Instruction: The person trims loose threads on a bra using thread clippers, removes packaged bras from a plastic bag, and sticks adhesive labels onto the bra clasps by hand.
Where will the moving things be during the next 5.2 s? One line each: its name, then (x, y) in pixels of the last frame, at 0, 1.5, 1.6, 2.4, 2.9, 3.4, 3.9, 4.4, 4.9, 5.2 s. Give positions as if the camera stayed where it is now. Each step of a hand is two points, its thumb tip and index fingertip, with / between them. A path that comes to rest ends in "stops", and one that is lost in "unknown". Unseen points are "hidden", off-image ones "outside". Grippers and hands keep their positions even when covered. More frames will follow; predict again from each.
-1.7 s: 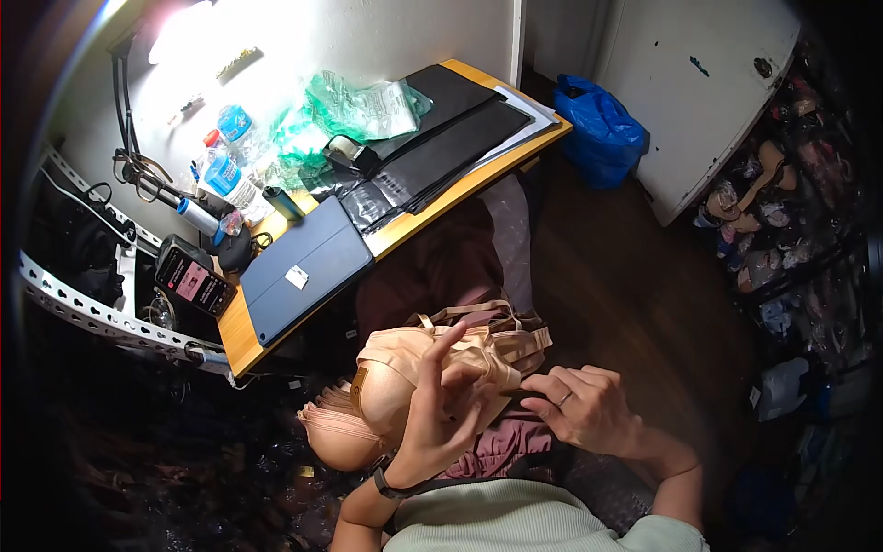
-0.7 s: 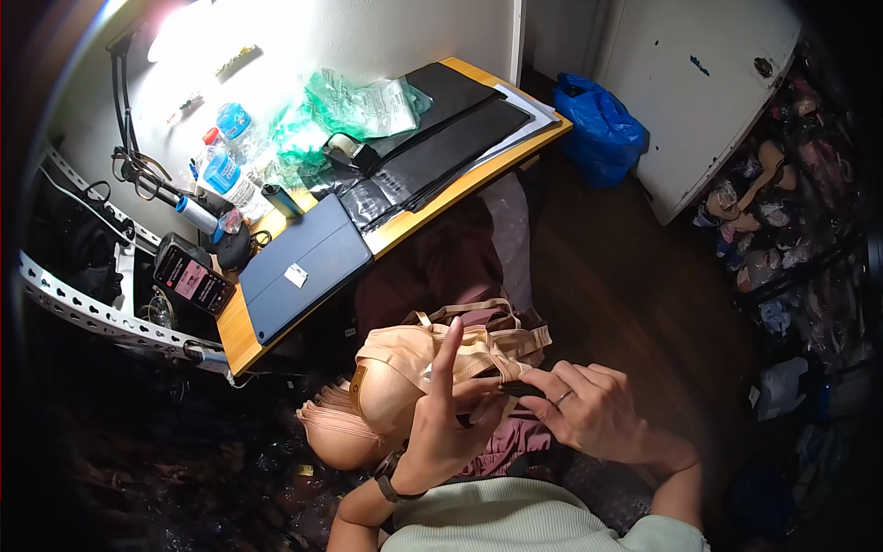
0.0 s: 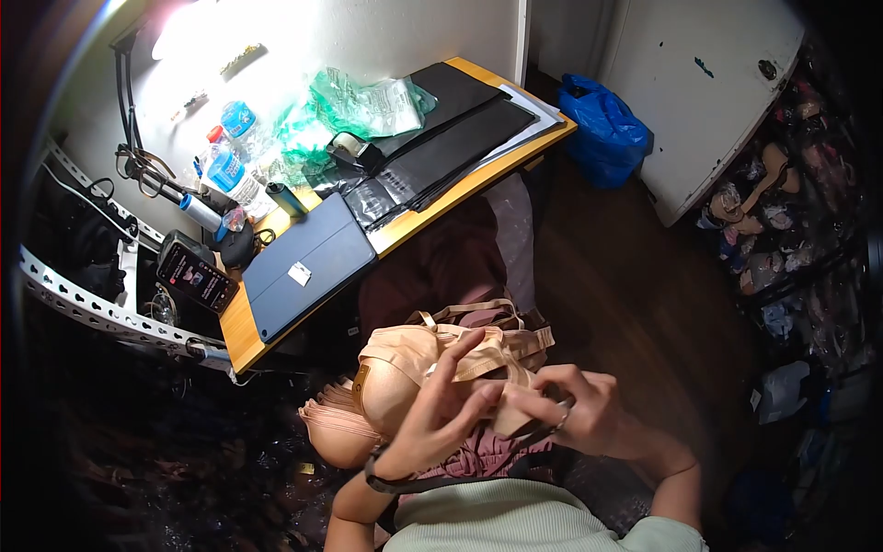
metal thread clippers: (533, 432) (511, 376) (511, 376) (513, 418) (515, 383) (534, 426) (550, 418) (522, 396) (524, 395) (513, 389)
left hand: (494, 392)/(479, 330) (473, 391)/(426, 324) (474, 392)/(427, 325) (498, 407)/(476, 360) (490, 400)/(464, 352) (497, 406)/(473, 367) (502, 404)/(513, 372) (491, 394)/(475, 342) (487, 401)/(461, 329) (493, 409)/(457, 332)
right hand: (526, 423)/(526, 386) (520, 392)/(519, 363) (522, 393)/(519, 364) (505, 407)/(512, 381) (521, 396)/(524, 367) (521, 425)/(519, 384) (529, 419)/(541, 392) (524, 413)/(525, 378) (526, 410)/(533, 385) (518, 401)/(529, 375)

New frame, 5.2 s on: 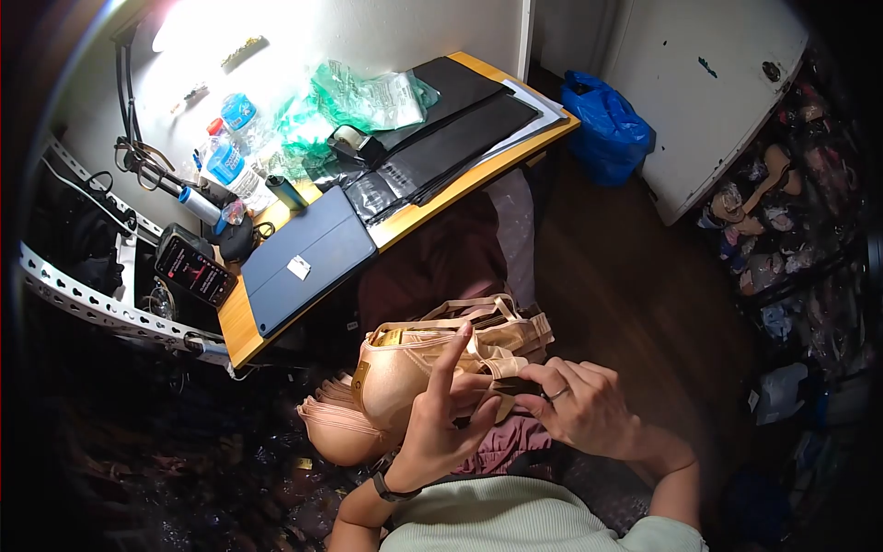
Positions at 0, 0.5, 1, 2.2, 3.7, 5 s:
metal thread clippers: (513, 386) (545, 392) (529, 427) (405, 217) hidden (333, 237)
left hand: (493, 406)/(457, 328) (495, 404)/(446, 326) (485, 387)/(461, 333) (390, 400)/(433, 379) unknown
right hand: (519, 399)/(529, 372) (526, 395)/(535, 366) (512, 416)/(516, 385) (432, 226)/(409, 203) (377, 171)/(356, 141) (418, 264)/(419, 258)

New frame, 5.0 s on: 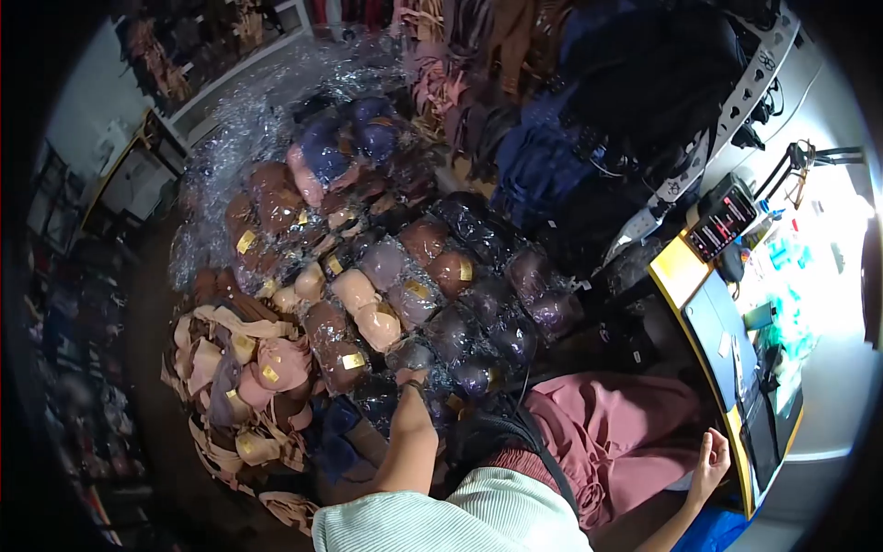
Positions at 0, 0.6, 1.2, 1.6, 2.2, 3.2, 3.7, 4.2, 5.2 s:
stack of dark grey bras: (411, 359) (530, 329) (611, 438) (598, 439) (613, 417) hidden hidden (683, 493) (600, 442)
clear plastic bag: (411, 359) (541, 324) (630, 444) (616, 444) (627, 447) (367, 303) hidden hidden hidden
left hand: (424, 369)/(411, 367) (488, 343)/(483, 342) (623, 442)/(626, 437) (581, 466)/(622, 439) (647, 373)/(650, 374) (381, 246)/(376, 235) unknown
right hand: (709, 436)/(710, 432) (583, 356)/(619, 310) (603, 471)/(622, 455) (591, 472)/(598, 467) (580, 539)/(587, 528) (692, 486)/(686, 481) unknown

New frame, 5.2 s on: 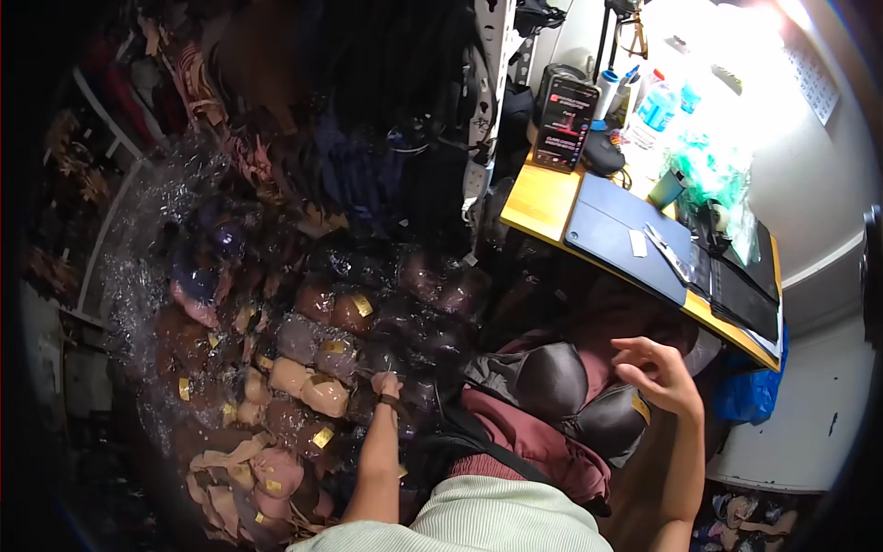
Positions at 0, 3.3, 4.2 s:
stack of dark grey bras: (395, 400) hidden (629, 386)
clear plastic bag: (395, 400) hidden (636, 387)

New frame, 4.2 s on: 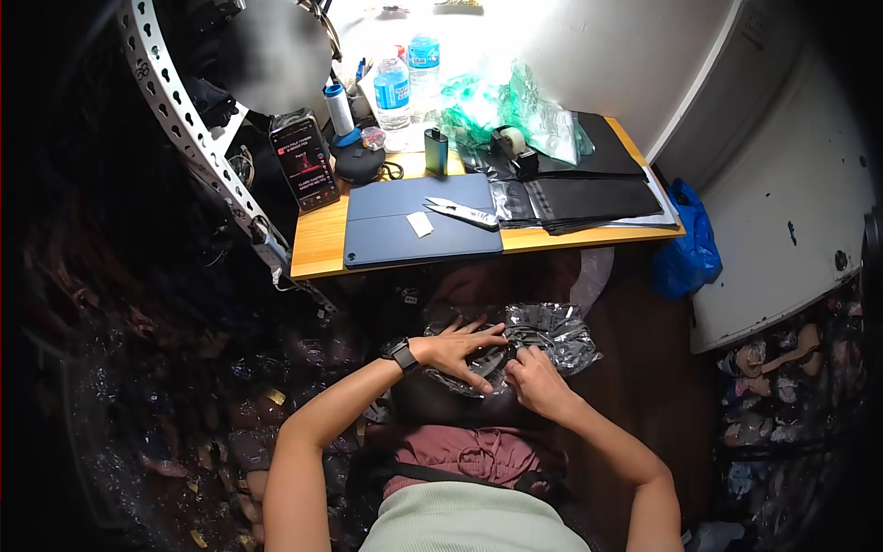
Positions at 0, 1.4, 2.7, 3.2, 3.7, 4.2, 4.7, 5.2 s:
stack of dark grey bras: (513, 348) (510, 345) hidden hidden hidden (575, 372) (516, 378) (516, 378)
clear plastic bag: (521, 345) (515, 377) hidden hidden hidden hidden hidden hidden
right hand: (512, 381)/(509, 374) (540, 477)/(540, 463) unknown

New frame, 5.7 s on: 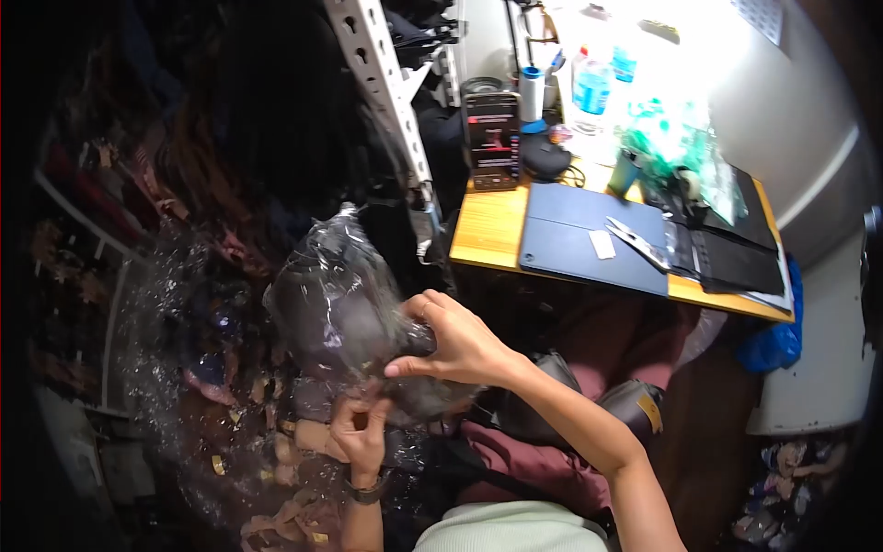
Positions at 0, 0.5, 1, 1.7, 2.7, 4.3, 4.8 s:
stack of dark grey bras: (362, 324) (565, 394) (561, 403) (564, 403) (554, 370) (638, 417) (664, 487)
clear plastic bag: (359, 317) (565, 394) (561, 403) (564, 403) (556, 376) hidden hidden
left hand: (387, 399)/(377, 403) (570, 390)/(585, 362) (534, 455)/(575, 364) (565, 405)/(578, 366) (543, 303)/(547, 314) (438, 320)/(413, 291) (690, 456)/(668, 483)
right hand: (403, 368)/(412, 309) (585, 419)/(586, 388) (580, 431)/(582, 423) (583, 431)/(588, 429) (573, 426)/(572, 398) (641, 446)/(645, 443) (683, 485)/(674, 491)

